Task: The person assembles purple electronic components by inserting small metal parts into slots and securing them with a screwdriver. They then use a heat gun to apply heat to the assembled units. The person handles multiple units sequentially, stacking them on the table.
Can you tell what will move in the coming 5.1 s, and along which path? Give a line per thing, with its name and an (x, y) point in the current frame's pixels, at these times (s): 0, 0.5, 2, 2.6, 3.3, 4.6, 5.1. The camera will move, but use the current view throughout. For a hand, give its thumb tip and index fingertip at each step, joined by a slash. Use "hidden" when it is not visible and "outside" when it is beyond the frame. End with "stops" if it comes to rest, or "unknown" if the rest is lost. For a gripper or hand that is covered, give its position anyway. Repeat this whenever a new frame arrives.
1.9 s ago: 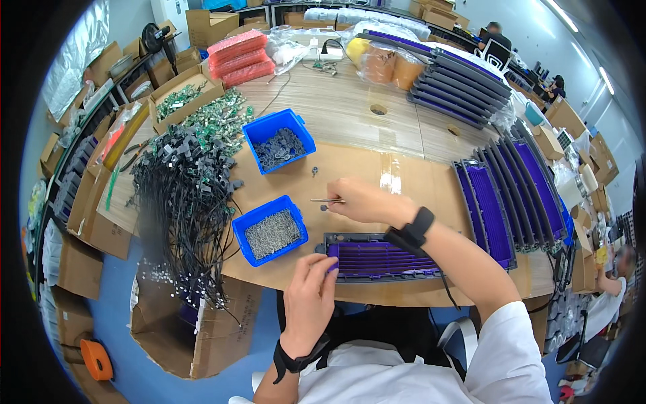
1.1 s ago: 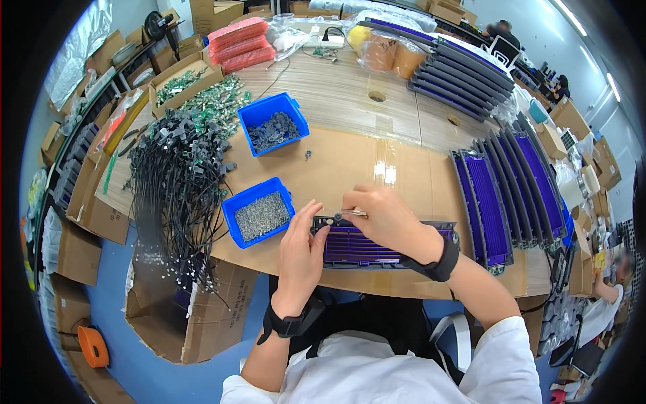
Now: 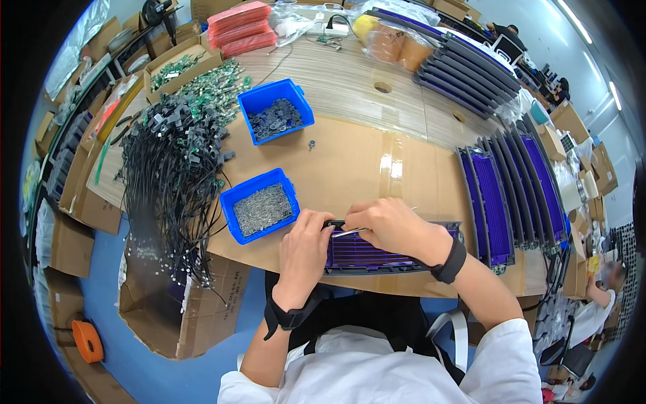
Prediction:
purple grille in gray housing: (389, 248) (388, 248) (485, 206) (480, 205) (480, 205) (409, 216) (395, 257)
purple grille in gray housing: (490, 207) (490, 207) (490, 207) (490, 207) (490, 207) (417, 168) (403, 213)
purple grille in gray housing: (468, 204) (468, 204) (468, 204) hidden hidden (413, 178) (424, 175)
metal tweezers: (348, 232) (350, 223) (502, 188) (529, 279) (536, 267) stops
left hand: (328, 228)/(329, 219) (329, 227)/(329, 219) (253, 246)/(236, 188) (261, 233)/(235, 189) (451, 258)/(448, 222) (396, 236)/(405, 239) (378, 274)/(387, 279)
right hand: (358, 230)/(355, 229) (369, 225)/(369, 220) (495, 194)/(506, 193) (525, 291)/(522, 277) (514, 270)/(505, 268) (477, 191)/(468, 179) (470, 218)/(461, 208)

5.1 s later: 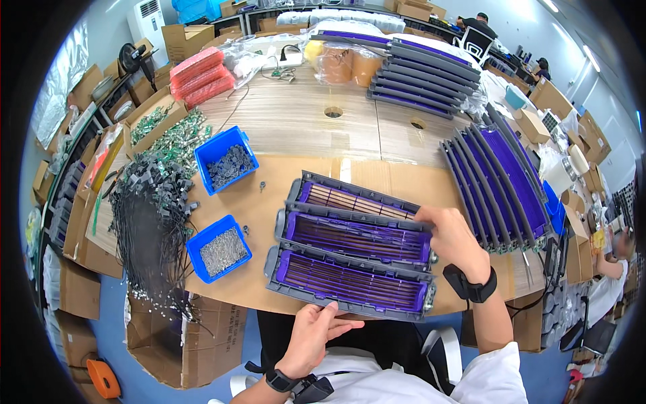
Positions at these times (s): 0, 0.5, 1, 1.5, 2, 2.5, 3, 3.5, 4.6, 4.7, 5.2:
purple grille in gray housing: (355, 238) (350, 248) (361, 228) stops
purple grille in gray housing: (359, 201) (365, 186) stops
blue bin of screws: (219, 248) (219, 248) (219, 248) (219, 248) (219, 248) (236, 262) (243, 255) (241, 247) stops
left hand: (335, 301)/(348, 304) (329, 309)/(343, 315) (342, 296)/(355, 306) (301, 301)/(311, 297) (193, 289)/(175, 264) (237, 296)/(217, 242) (246, 287)/(224, 235) (234, 272)/(211, 219) (171, 196)/(167, 196) (164, 182)/(162, 184) (148, 184)/(146, 190)
right hand: (432, 231)/(421, 222) (430, 254)/(413, 243) (425, 219)/(419, 206) (394, 259)/(376, 230) (390, 325)/(369, 294) (377, 309)/(359, 289) (378, 309)/(359, 290) (377, 306)/(360, 288) (371, 306)/(355, 290) stops

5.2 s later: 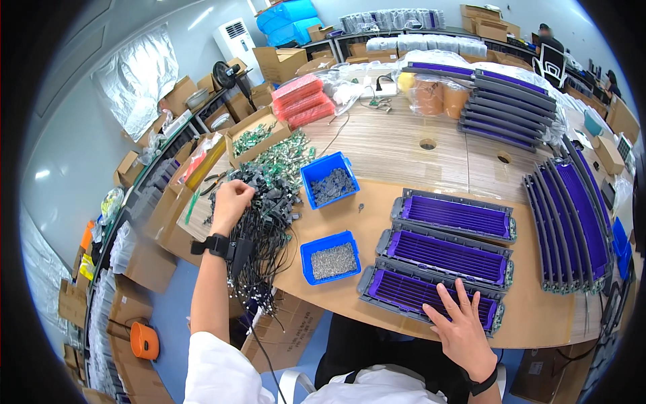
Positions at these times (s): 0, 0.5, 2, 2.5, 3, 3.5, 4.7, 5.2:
purple grille in gray housing: (431, 298) (431, 298) (431, 298) (431, 298) (431, 298) (431, 298) (432, 314) (433, 312)
gray module with black cable: hidden (238, 186) (382, 327) (378, 313) (388, 286) (385, 269) (387, 293) (382, 286)
left hand: (254, 191)/(251, 195) (238, 175)/(241, 174) (364, 345)/(375, 324) (373, 329)/(375, 323) (376, 305)/(378, 304) (377, 292)/(375, 290) (382, 302)/(380, 287) (378, 296)/(378, 278)

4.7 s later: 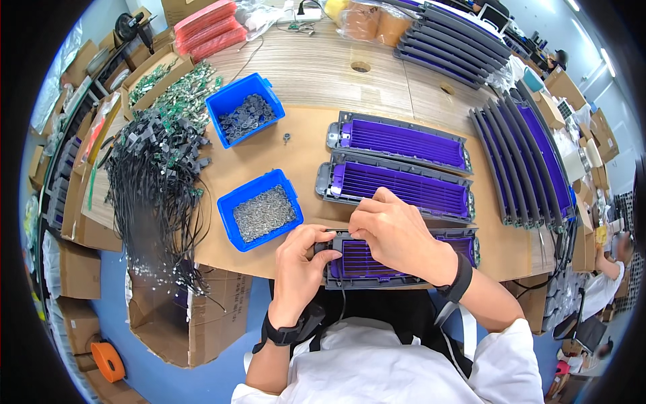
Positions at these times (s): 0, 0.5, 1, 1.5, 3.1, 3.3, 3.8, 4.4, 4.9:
left hand: (334, 254)/(330, 236) (328, 247)/(324, 226) (329, 249)/(325, 228) (317, 249)/(316, 228) (328, 248)/(328, 227) (327, 251)/(330, 228) (329, 250)/(330, 228) (331, 251)/(329, 227) (332, 254)/(328, 232)
right hand: (368, 234)/(363, 232) (348, 230)/(347, 221) (349, 234)/(347, 225) (338, 242)/(339, 224) (349, 287)/(336, 282) (351, 299)/(344, 294) (350, 301)/(337, 295) (351, 231)/(348, 223) (354, 240)/(351, 228)

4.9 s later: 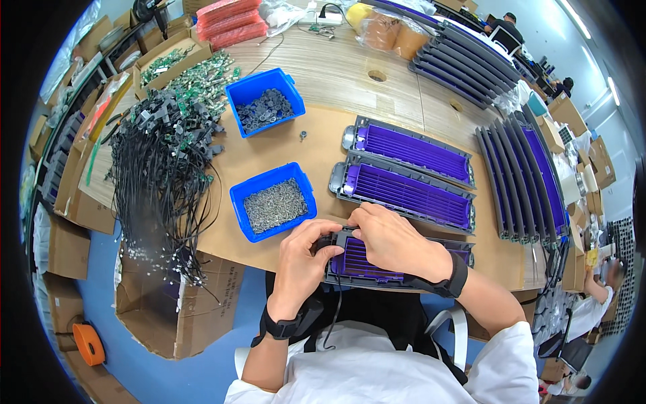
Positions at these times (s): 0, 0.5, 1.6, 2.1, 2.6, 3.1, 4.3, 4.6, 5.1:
purple grille in gray housing: (399, 262) (387, 255) hidden (396, 255) (385, 253) (395, 255) stops
black corded electric screwdriver: hidden (585, 257) (560, 262) (602, 293) (598, 326) (584, 296) (552, 266) (521, 246) (526, 306)
left hand: (339, 252)/(337, 229) (310, 241)/(310, 216) (303, 240)/(296, 212) (308, 239)/(305, 214) (309, 237)/(308, 212) (326, 243)/(328, 221) (413, 284)/(414, 239) (448, 284)/(443, 243) (459, 313)/(465, 283)
right hand: (361, 240)/(359, 227) (382, 241)/(380, 221) (558, 258)/(561, 261) (590, 295)/(603, 297) unknown

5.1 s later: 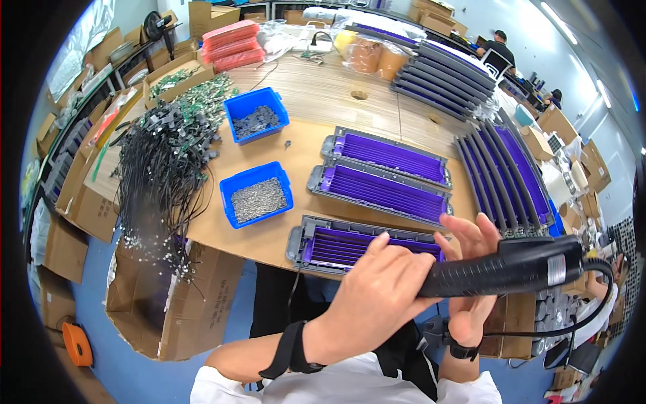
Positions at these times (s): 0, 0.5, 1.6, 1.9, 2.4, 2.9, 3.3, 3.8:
purple grille in gray housing: (363, 248) (363, 248) (373, 257) stops
black corded electric screwdriver: (500, 271) (534, 140) (350, 130) (343, 138) (340, 141) (335, 140) (342, 136) (348, 130)
left hand: (433, 296)/(432, 259) (307, 248)/(306, 217) (316, 242)/(314, 221) (317, 241)/(316, 220) (316, 242)/(315, 220) (316, 241)/(315, 218) (314, 242)/(312, 217) (316, 243)/(299, 196)
right hand: (469, 306)/(477, 240) (580, 116)/(561, 42) (294, 162)/(320, 104) (288, 160)/(312, 112) (289, 156)/(311, 114) (285, 154)/(308, 114) (292, 148)/(317, 107) (304, 132)/(333, 97)

